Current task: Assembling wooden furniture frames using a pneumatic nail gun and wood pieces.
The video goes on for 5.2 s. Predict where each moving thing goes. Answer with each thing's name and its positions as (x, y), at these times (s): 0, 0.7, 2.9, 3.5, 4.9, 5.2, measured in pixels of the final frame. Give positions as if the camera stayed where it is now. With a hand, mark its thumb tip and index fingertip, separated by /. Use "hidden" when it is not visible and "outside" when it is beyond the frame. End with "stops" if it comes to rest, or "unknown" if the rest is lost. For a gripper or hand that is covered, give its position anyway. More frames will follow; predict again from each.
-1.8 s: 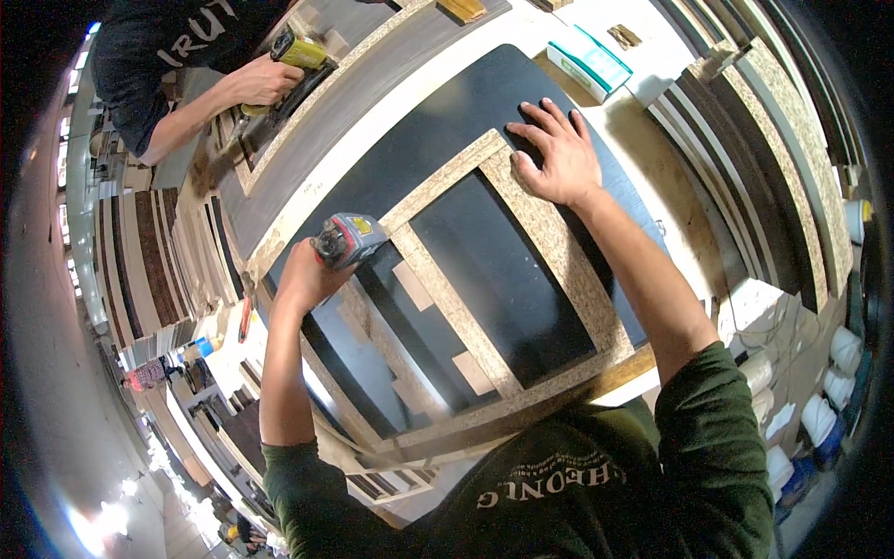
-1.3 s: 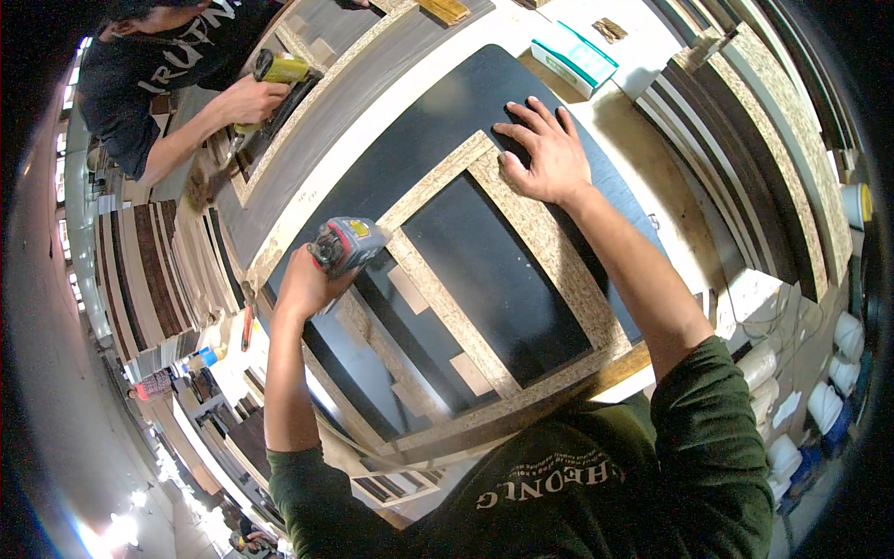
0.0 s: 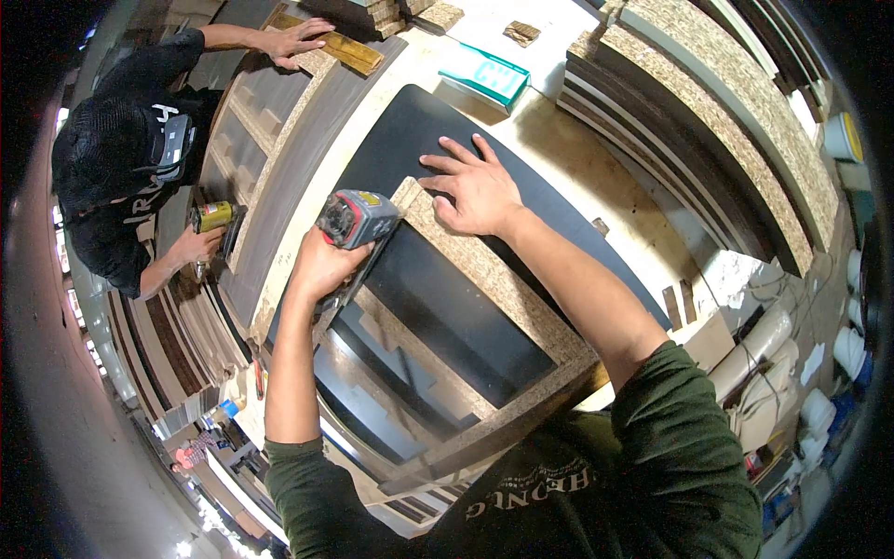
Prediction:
grey pneumatic nail gun: (356, 224) (360, 208) (318, 443) stops
assembled ladder-like wooden frame: (426, 328) (426, 328) outside (411, 516) (409, 508) (409, 508)
left hand: (371, 245)/(358, 228) (372, 239)/(358, 228) (440, 556)/(438, 553) (450, 526)/(450, 524) (482, 481)/(488, 481) (464, 483)/(470, 483)
right hand: (444, 200)/(426, 182) (454, 187)/(436, 140) (340, 556)/(318, 543) (379, 500)/(378, 496) outside (397, 543)/(389, 534)

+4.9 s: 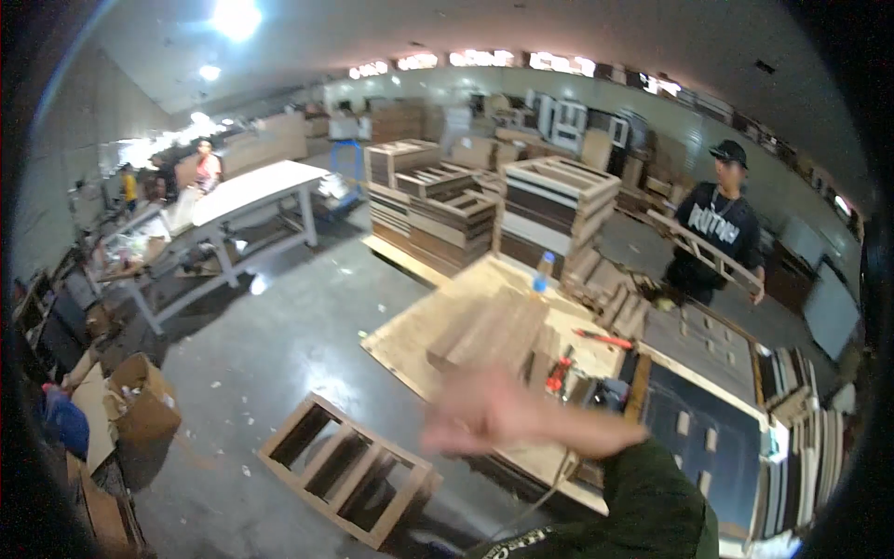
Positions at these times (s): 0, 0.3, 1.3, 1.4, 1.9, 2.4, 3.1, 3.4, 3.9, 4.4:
wide particleboard slat: hidden hidden hidden hidden (536, 337) (651, 423) (725, 482) (730, 472) stops
wide particleboard slat: hidden hidden hidden hidden hidden (517, 374) (635, 431) (622, 429) (592, 410) (617, 424)
left hand: outside (409, 541)/(404, 546) (476, 404)/(458, 395) (485, 420)/(468, 413) (540, 425)/(538, 407) (516, 404)/(512, 383) (620, 465)/(622, 448) (614, 460)/(616, 436) (585, 441)/(582, 417) (626, 474)/(621, 452)
right hand: (434, 425)/(455, 411) (549, 500)/(547, 486) (569, 454)/(559, 446) (555, 436)/(545, 428) (527, 367)/(525, 371) (643, 456)/(645, 452) (711, 499)/(725, 495) (718, 495)/(731, 485) (722, 502)/(738, 492) unknown

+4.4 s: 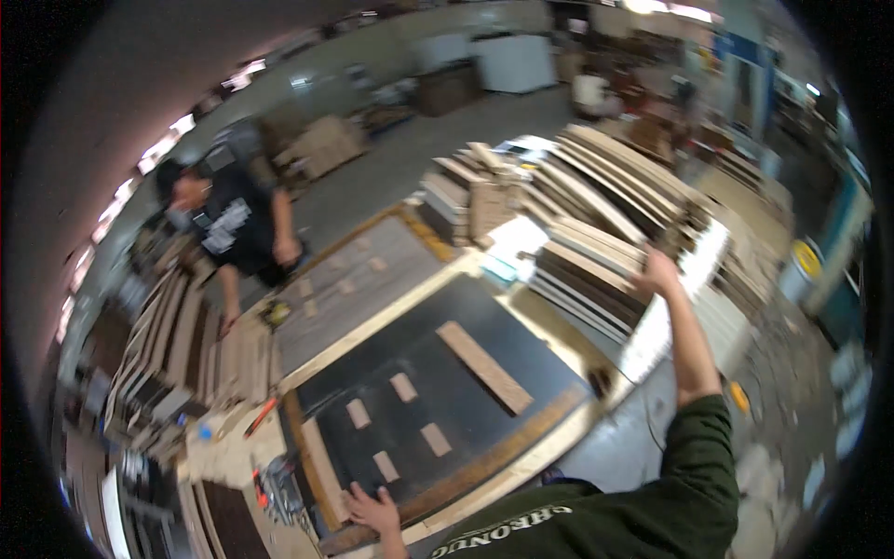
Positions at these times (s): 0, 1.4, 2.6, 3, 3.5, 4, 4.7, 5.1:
narrow particleboard slat: hidden (409, 410) (374, 434) stops
narrow particleboard slat: hidden (450, 348) (432, 389) (426, 404) stops
long particleboard rail: hidden hidden hidden hidden hidden (585, 196) (692, 235) (695, 256)
long particleboard rail: hidden hidden hidden hidden hidden (594, 188) (699, 228) (701, 253)
left hand: (379, 490)/(350, 486) (417, 403)/(393, 397) (409, 457)/(384, 438) (404, 459)/(379, 442) (549, 392)/(535, 367) (578, 395)/(562, 376) (661, 396)/(714, 381) (609, 498)/(689, 477)
right hand: (633, 280)/(647, 245) (465, 383)/(470, 360) (456, 423)/(455, 397) (449, 443)/(449, 414) (643, 255)/(646, 243) (615, 237)/(617, 232) (690, 347)/(689, 318) (671, 381)/(669, 346)

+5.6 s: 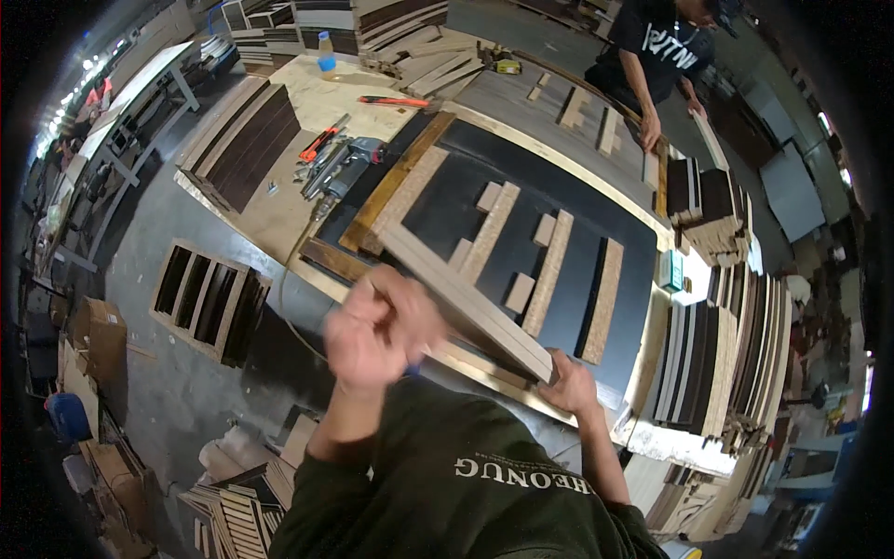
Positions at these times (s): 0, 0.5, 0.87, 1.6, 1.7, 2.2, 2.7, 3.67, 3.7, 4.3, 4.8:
long particleboard rail: (461, 305) (455, 321) (462, 320) (476, 330) (476, 328) (476, 329) (468, 317) (468, 325) (466, 322) (472, 330) hidden
long particleboard rail: (469, 295) (524, 224) (559, 174) (548, 160) stops
left hand: (344, 312)/(402, 317) (423, 321)/(425, 292) (423, 304)/(426, 288) (436, 312)/(442, 295) (435, 310)/(439, 291) (400, 235)/(411, 200) (398, 236)/(406, 203) (420, 226)/(429, 192) (418, 225)/(425, 189) (436, 210)/(434, 181) (426, 209)/(431, 178)
right hand: (541, 385)/(548, 353) (576, 264)/(593, 262) (584, 196)/(595, 188) (507, 341)/(512, 321) (504, 341)/(509, 322) (496, 336)/(502, 319) (385, 293)/(393, 255) (398, 291)/(393, 259) (396, 292)/(392, 260) (384, 284)/(389, 257) (382, 288)/(389, 252)

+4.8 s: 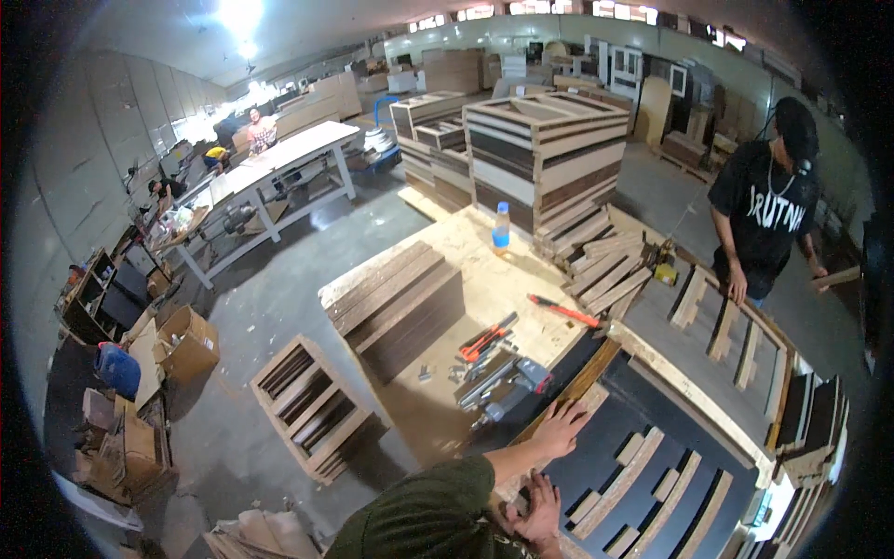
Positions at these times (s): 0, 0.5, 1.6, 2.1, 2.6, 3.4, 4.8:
grey pneumatic nail gun: (521, 386) (521, 386) (521, 386) (529, 372) (476, 387) (479, 468) (495, 476)
left hand: (572, 441)/(587, 413) (596, 419)/(608, 393) (504, 438)/(505, 406) (510, 401)/(509, 377) (463, 389)/(466, 382) (444, 468)/(454, 435) (462, 477)/(473, 456)

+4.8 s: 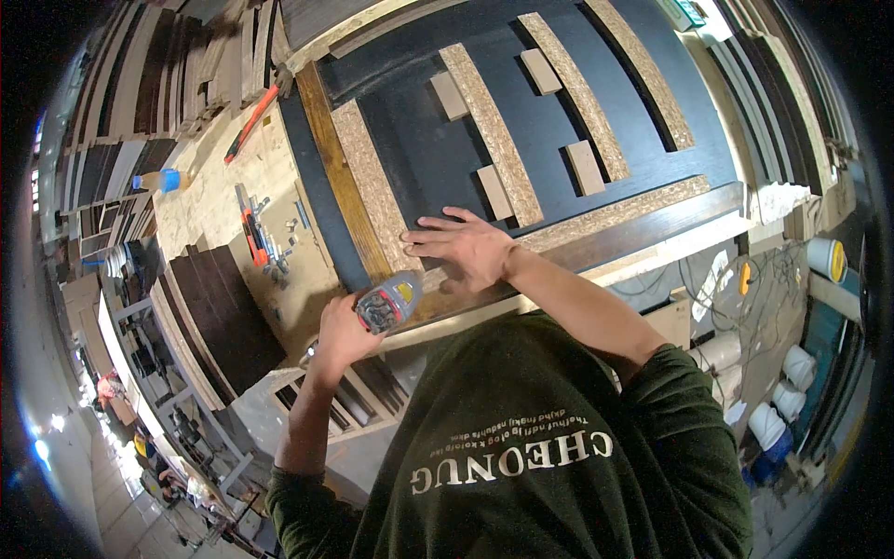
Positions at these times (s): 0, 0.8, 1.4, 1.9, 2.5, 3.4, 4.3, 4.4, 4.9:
grey pneumatic nail gun: (387, 303) (377, 339) (477, 301) (497, 275) (501, 271) (506, 272) (521, 321) (529, 301) (591, 224)
narrow particleboard slat: (580, 95) (580, 95) (580, 95) (580, 95) (580, 95) (580, 95) (584, 116) stops
left hand: (386, 328)/(367, 301) (389, 359)/(357, 339) (472, 325)/(440, 296) (491, 304)/(457, 273) (485, 301)/(469, 270) (494, 303)/(469, 275) (517, 343)/(481, 324) (525, 320)/(493, 296) (572, 251)/(550, 221)
right hand: (451, 287)/(414, 249) (535, 246)/(524, 180) (551, 247)/(523, 185) (551, 250)/(521, 195) (550, 250)/(520, 196) (547, 250)/(516, 196) (610, 229)/(599, 158) (612, 227)/(598, 159) (616, 222)/(595, 160)

